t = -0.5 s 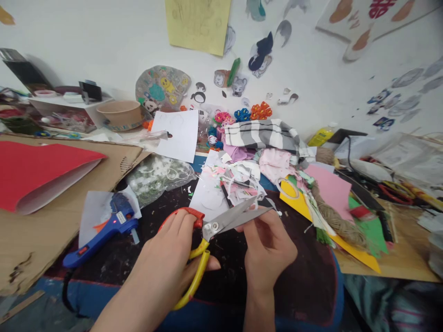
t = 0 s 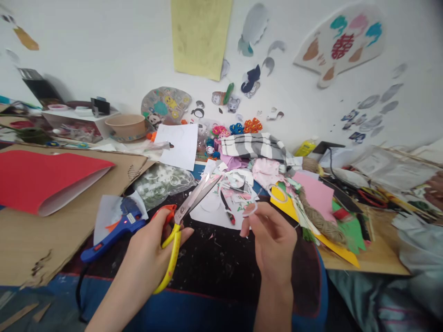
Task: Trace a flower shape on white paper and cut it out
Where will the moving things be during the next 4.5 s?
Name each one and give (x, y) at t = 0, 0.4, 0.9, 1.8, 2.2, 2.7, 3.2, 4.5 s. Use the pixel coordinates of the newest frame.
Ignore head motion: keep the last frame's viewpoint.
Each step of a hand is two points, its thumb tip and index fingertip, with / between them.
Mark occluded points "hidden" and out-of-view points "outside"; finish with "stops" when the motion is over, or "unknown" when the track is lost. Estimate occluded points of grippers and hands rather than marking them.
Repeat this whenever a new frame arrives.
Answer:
red and yellow handled scissors: (180, 215) (187, 195) stops
thin curved white paper strip: (251, 209) (273, 199) (243, 186) (230, 193) (230, 204) (222, 201) (222, 212) (207, 203)
left hand: (190, 227)/(176, 225) (191, 207)/(180, 215) (187, 202)/(178, 202) (201, 195)/(199, 192) (227, 200)/(227, 202) (213, 196)/(211, 203) (214, 203)/(211, 213) (207, 194)/(204, 207)
right hand: (250, 215)/(249, 216) (259, 203)/(259, 207) (247, 178)/(248, 182) (239, 191)/(241, 197) (236, 196)/(236, 202) (266, 195)/(263, 196) (249, 235)/(247, 231) (245, 235)/(246, 235)

